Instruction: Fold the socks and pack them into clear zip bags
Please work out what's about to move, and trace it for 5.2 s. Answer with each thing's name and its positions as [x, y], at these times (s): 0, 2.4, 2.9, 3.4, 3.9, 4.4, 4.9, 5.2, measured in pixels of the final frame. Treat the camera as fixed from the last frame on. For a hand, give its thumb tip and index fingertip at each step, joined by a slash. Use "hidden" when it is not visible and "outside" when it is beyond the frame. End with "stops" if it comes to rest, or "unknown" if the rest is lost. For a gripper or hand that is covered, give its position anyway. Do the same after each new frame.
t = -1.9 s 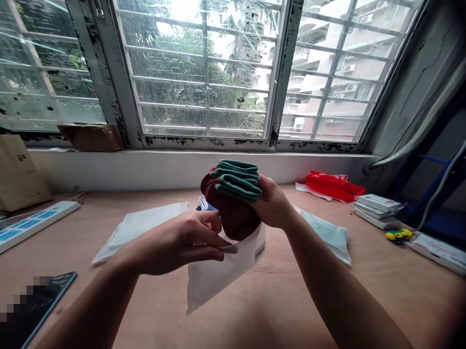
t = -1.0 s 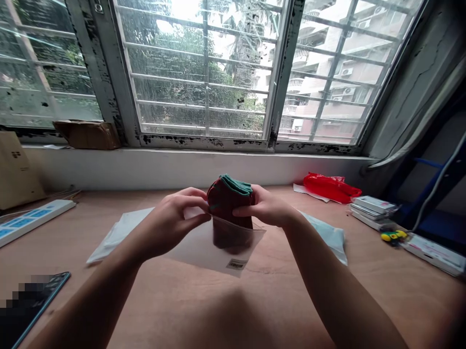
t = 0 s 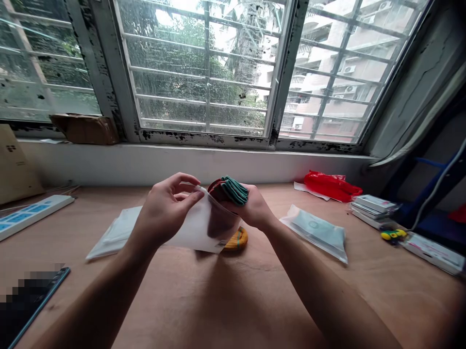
dark red socks with green cuffs: [226, 207] [221, 228] [223, 235] [214, 230] [211, 218] [213, 224] [221, 249] [195, 225]
frosted zip bag: [202, 225] [229, 231] [229, 235] [220, 228] [224, 212] [223, 218] [231, 245] [204, 219]
left hand: [208, 192]/[200, 189] [223, 224]/[223, 211] [223, 238]/[228, 211] [215, 228]/[222, 201] [212, 214]/[214, 199] [204, 189]/[206, 192] [228, 208]/[229, 208] [191, 182]/[190, 182]
right hand: [220, 207]/[220, 196] [210, 231]/[211, 230] unknown

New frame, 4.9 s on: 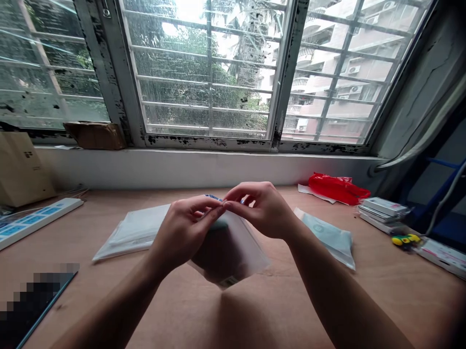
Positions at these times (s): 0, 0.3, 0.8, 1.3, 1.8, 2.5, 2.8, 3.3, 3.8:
dark red socks with green cuffs: [221, 252] [196, 227] [216, 238] [220, 232] hidden hidden hidden hidden hidden
frosted zip bag: [229, 247] [201, 222] [205, 234] [217, 223] [294, 184] [317, 233] [315, 234] [322, 250] [322, 250]
left hand: [228, 210]/[230, 211] [192, 185]/[191, 185] [212, 196]/[214, 202] [216, 223]/[219, 213] [213, 202]/[206, 181] [226, 215]/[223, 204] [217, 210]/[216, 199] [206, 245]/[206, 242] [202, 256]/[211, 240]
right hand: [225, 205]/[223, 208] [228, 213]/[229, 216] [219, 243]/[217, 232] [242, 232]/[230, 220] [314, 202]/[300, 185] [298, 227]/[301, 209] [298, 227]/[302, 208] [233, 259]/[231, 234] [233, 245]/[231, 240]

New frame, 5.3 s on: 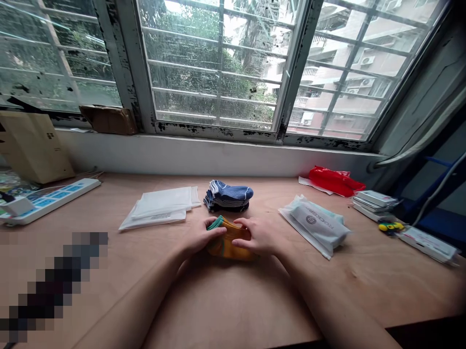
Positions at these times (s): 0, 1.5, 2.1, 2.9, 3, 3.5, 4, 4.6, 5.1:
yellow socks with green cuffs: [229, 239] [230, 243] [229, 239] [262, 158] [264, 154] [232, 190] [251, 207] [249, 206] [257, 179]
frosted zip bag: hidden [205, 199] [228, 217] [233, 236] [235, 244] [226, 238] [236, 240] [233, 231] [224, 202]
left hand: [227, 229]/[228, 227] [195, 210]/[207, 202] [212, 223]/[221, 218] [214, 224]/[220, 234] [220, 234]/[227, 241] [216, 229]/[220, 231] [214, 220]/[216, 221] [209, 204]/[210, 205] [214, 169]/[209, 173]
right hand: [234, 241]/[232, 224] [233, 238]/[226, 233] [235, 238]/[230, 229] [261, 157]/[257, 157] [258, 156]/[256, 157] [228, 201]/[228, 202] [241, 218]/[240, 215] [239, 213]/[232, 205] [236, 183]/[234, 179]

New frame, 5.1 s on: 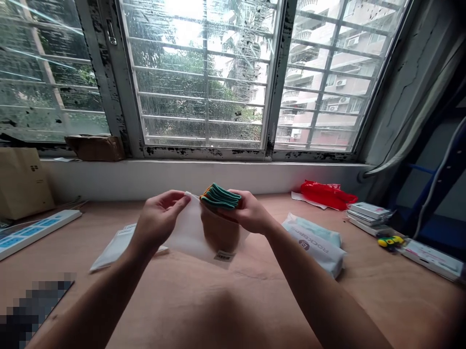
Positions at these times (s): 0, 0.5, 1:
frosted zip bag: [206, 233] [209, 222] [209, 227]
left hand: [194, 197]/[191, 200] [202, 187]/[200, 190] [202, 189]/[199, 193]
right hand: [216, 213]/[215, 207] [218, 208]/[221, 189] [217, 209]/[216, 201]

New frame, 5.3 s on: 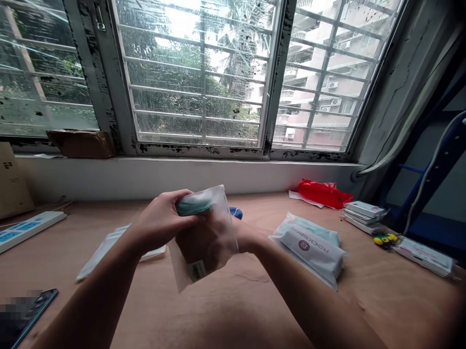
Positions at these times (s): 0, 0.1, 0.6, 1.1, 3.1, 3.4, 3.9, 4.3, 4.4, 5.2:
yellow socks with green cuffs: [200, 231] [202, 218] [213, 220] [226, 225] [216, 229] hidden hidden hidden hidden hidden
frosted zip bag: [204, 238] [207, 220] [215, 213] [227, 218] [219, 224] [302, 207] [306, 240] [310, 241] stops
blue socks with white-striped cuffs: [234, 212] [234, 212] [234, 212] [234, 212] [234, 212] [234, 212] [234, 212] [234, 212] [234, 212] [200, 216]
left hand: [203, 217]/[200, 212] [202, 209]/[196, 204] [199, 202]/[198, 195] [202, 196]/[200, 200] unknown
right hand: [205, 251]/[203, 233] [218, 214]/[218, 205] [233, 213]/[234, 213] [244, 207]/[249, 210] [240, 237]/[238, 229] [314, 224]/[302, 211] [290, 224]/[294, 211] [280, 226]/[285, 213] [255, 230]/[255, 215] [216, 214]/[216, 212]

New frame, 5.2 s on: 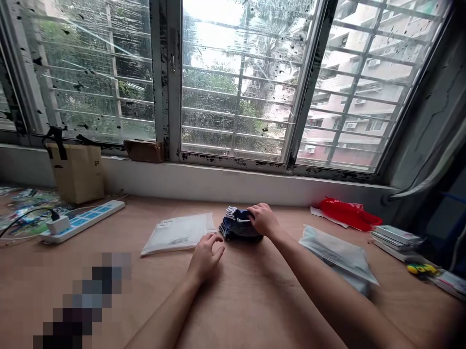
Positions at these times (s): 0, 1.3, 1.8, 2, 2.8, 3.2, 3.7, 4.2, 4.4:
blue socks with white-striped cuffs: [242, 214] [251, 250] [252, 254] [252, 254] [257, 265] [258, 266] [270, 268] [274, 268] [262, 282]
frosted zip bag: hidden hidden hidden hidden hidden hidden [186, 232] [187, 232] [210, 237]
left hand: [222, 247]/[224, 245] [234, 261]/[234, 244] [234, 266]/[237, 249] [235, 260]/[233, 257] [242, 259]/[241, 253] [243, 269]/[245, 256] [221, 248]/[224, 232] [196, 230]/[199, 230] [217, 237]/[219, 239]
right hand: [247, 216]/[246, 215] [257, 258]/[254, 231] [249, 265]/[248, 234] [252, 265]/[249, 242] [248, 272]/[245, 248] [251, 281]/[245, 257] [255, 268]/[253, 264] [257, 268]/[254, 264] [252, 277]/[244, 273]

